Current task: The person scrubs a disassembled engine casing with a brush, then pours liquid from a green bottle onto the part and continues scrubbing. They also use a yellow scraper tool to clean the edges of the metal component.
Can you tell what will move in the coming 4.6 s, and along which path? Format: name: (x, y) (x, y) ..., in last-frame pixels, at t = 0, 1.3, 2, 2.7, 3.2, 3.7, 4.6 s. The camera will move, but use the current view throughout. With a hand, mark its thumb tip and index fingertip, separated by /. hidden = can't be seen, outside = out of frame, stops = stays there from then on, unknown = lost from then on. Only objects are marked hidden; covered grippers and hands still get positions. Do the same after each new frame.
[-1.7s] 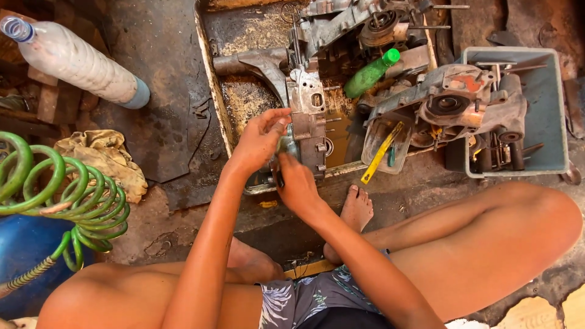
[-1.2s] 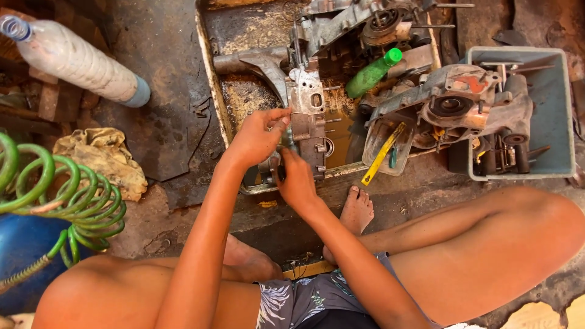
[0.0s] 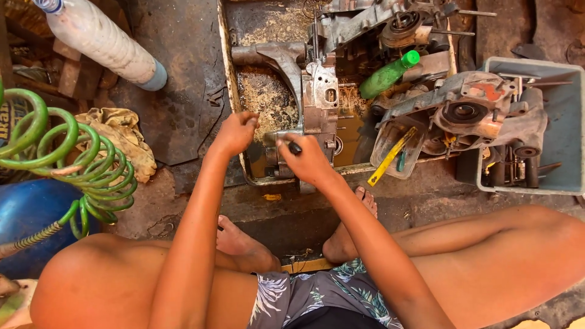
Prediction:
small paintbrush with black-tipped handle: (288, 144) (288, 161) (304, 173) (292, 191) (295, 179) (315, 181) (378, 152)
left hand: (256, 122)/(261, 119) (266, 175)/(272, 174) (267, 168)/(267, 171) (269, 168)/(268, 172) (268, 170)/(267, 174) (265, 168)/(263, 170) (264, 149)/(260, 146)
right hand: (277, 144)/(277, 146) (282, 161)/(285, 163) (306, 175)/(303, 174) (287, 187)/(287, 184) (292, 177)/(292, 173) (313, 184)/(307, 175) (362, 174)/(399, 161)

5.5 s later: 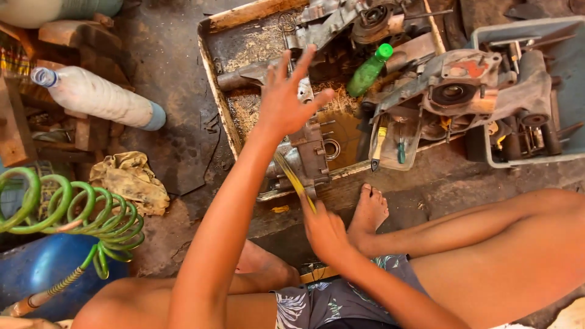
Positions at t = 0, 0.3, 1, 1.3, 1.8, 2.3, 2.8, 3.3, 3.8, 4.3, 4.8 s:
long yellow wire brush: (296, 184) (293, 182) (292, 181) (297, 183) (291, 167) (297, 187) (292, 181) (286, 176) (286, 179) (286, 172) (291, 187)
silver engine casing half with side arm: (303, 126) (298, 115) (295, 120) (292, 120) (292, 123) (293, 118) (295, 122) (294, 121) (295, 122) stops
left hand: (335, 94)/(316, 51) (323, 105)/(310, 78) (321, 109)/(304, 82) (321, 105)/(304, 78) (325, 110)/(304, 87) (323, 106)/(306, 81) (324, 106)/(307, 80) (324, 104)/(307, 80) (326, 102)/(307, 79) (321, 101)/(305, 76) (323, 105)/(307, 81)
right hand: (311, 217)/(306, 191) (300, 217)/(299, 188) (296, 211)/(296, 184) (302, 214)/(301, 188) (290, 177)/(290, 163) (303, 220)/(301, 194) (281, 183)/(285, 176) (282, 195)/(283, 168) (290, 200)/(295, 175) (289, 191)/(283, 166) (303, 218)/(297, 185)

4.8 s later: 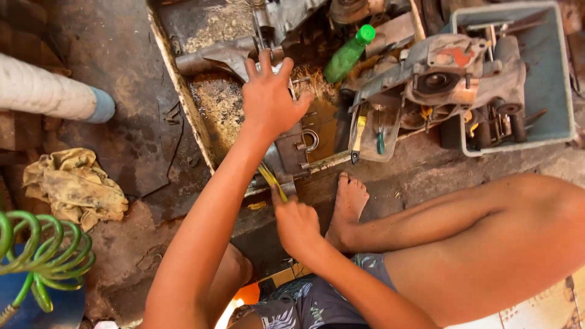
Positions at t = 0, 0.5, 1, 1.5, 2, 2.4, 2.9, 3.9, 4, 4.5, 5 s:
long yellow wire brush: (273, 183) (274, 160) (256, 159) (252, 149) (248, 163) (240, 164) (236, 164) (225, 156) (220, 152) (195, 145) (241, 152)
silver engine casing half with side arm: (277, 113) (281, 117) (270, 103) (272, 103) (277, 99) (277, 101) (279, 89) (268, 91) (270, 88) (268, 92) (259, 95)
left hand: (306, 91)/(287, 62) (285, 80)/(260, 47) (229, 150)/(229, 150) (242, 151)/(251, 162) (243, 153)/(246, 158) (250, 171)/(246, 163) (224, 140)/(246, 160) (241, 167)/(235, 156) (239, 165)/(233, 153) (203, 136)/(192, 147) (241, 154)/(243, 166)
right hand: (288, 216)/(280, 181) (282, 185)/(280, 164) (277, 194)/(265, 170) (264, 178)/(259, 156) (270, 178)/(263, 164) (329, 65)/(331, 31) (443, 125)/(440, 79) (270, 91)/(253, 63) (273, 88)/(255, 58) (268, 93)/(253, 64) (246, 109)/(244, 72)

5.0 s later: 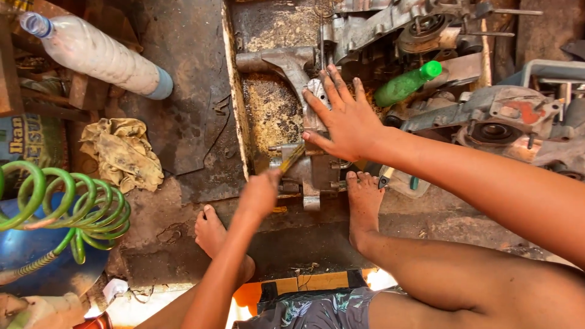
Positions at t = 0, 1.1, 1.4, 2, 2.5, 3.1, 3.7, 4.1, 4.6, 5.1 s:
long yellow wire brush: (282, 167) (257, 191) (273, 171) (276, 182) (280, 172) (287, 160) (286, 176) (284, 168) (281, 180) (275, 196)
silver engine casing half with side arm: (318, 121) (321, 124) (317, 125) (318, 127) (317, 127) (315, 128) (316, 127) (324, 133) stops
left hand: (282, 170)/(280, 180) (258, 188)/(246, 210) (272, 166)/(262, 187) (273, 183)/(270, 197) (279, 170)/(273, 190) (282, 163)/(282, 180) (282, 177)/(279, 195) (284, 169)/(278, 185) (279, 178)/(276, 193) (275, 197)/(277, 217)
right hand: (302, 133)/(308, 94) (304, 141)/(295, 106) (301, 139)/(296, 108) (295, 145)/(304, 126) (299, 148)/(305, 122) (297, 148)/(304, 122) (304, 146)/(307, 115) (304, 145)/(302, 112) (303, 149)/(302, 112) (303, 148)/(303, 117)

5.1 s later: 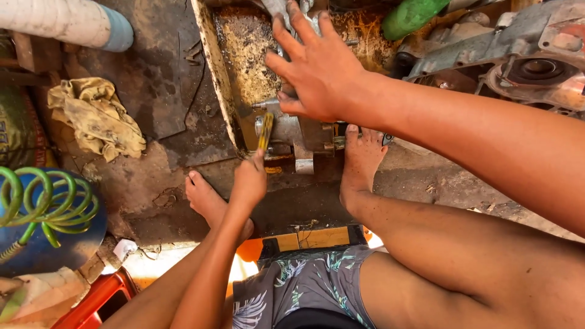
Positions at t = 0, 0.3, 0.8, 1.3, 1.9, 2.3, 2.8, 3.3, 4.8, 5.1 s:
long yellow wire brush: (261, 152) (257, 161) (254, 152) (251, 148) (262, 176) (284, 189) (267, 175) (281, 178) (279, 173) (293, 175)
silver engine casing half with side arm: (307, 70) (302, 70) (307, 68) (304, 70) (306, 67) (309, 68) (311, 68) (309, 65) (316, 61) (316, 60)
left hand: (259, 153)/(264, 175) (256, 164)/(262, 179) (252, 152)/(259, 174) (249, 146)/(259, 161) (259, 177)/(268, 202) (282, 193)/(287, 202) (180, 179)/(176, 184) (175, 182)/(170, 189) (174, 182)/(172, 186) (288, 191)/(293, 184)
right hand: (282, 94)/(280, 53) (282, 93)/(277, 55) (284, 93)/(279, 52) (279, 96)/(282, 59) (291, 89)/(286, 41) (303, 81)/(295, 37) (296, 90)/(292, 44) (300, 89)/(295, 48) (309, 78)/(304, 29) (310, 76)/(301, 25)

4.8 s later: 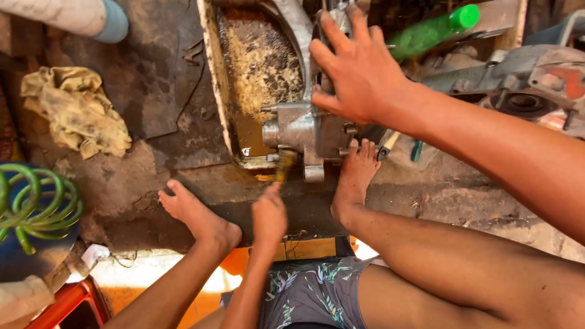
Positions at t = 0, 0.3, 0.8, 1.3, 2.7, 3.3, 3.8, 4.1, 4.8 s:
long yellow wire brush: (278, 181) (290, 184) (277, 181) (288, 188) (273, 185) (269, 201) (271, 184) (273, 179) (271, 177)
left hand: (171, 187)/(163, 190) (284, 200)/(288, 192) (272, 189)/(276, 189) (284, 194)/(288, 201) (270, 191)/(276, 201) (169, 191)/(163, 194) (170, 189)/(161, 195) (171, 189)/(162, 194) (269, 184)/(274, 194)
right hand: (318, 91)/(319, 43) (319, 89)/(317, 39) (325, 87)/(321, 39) (332, 85)/(323, 41) (329, 87)/(320, 38) (334, 88)/(331, 42) (331, 90)/(327, 42) (327, 88)/(322, 40) (328, 78)/(327, 32)

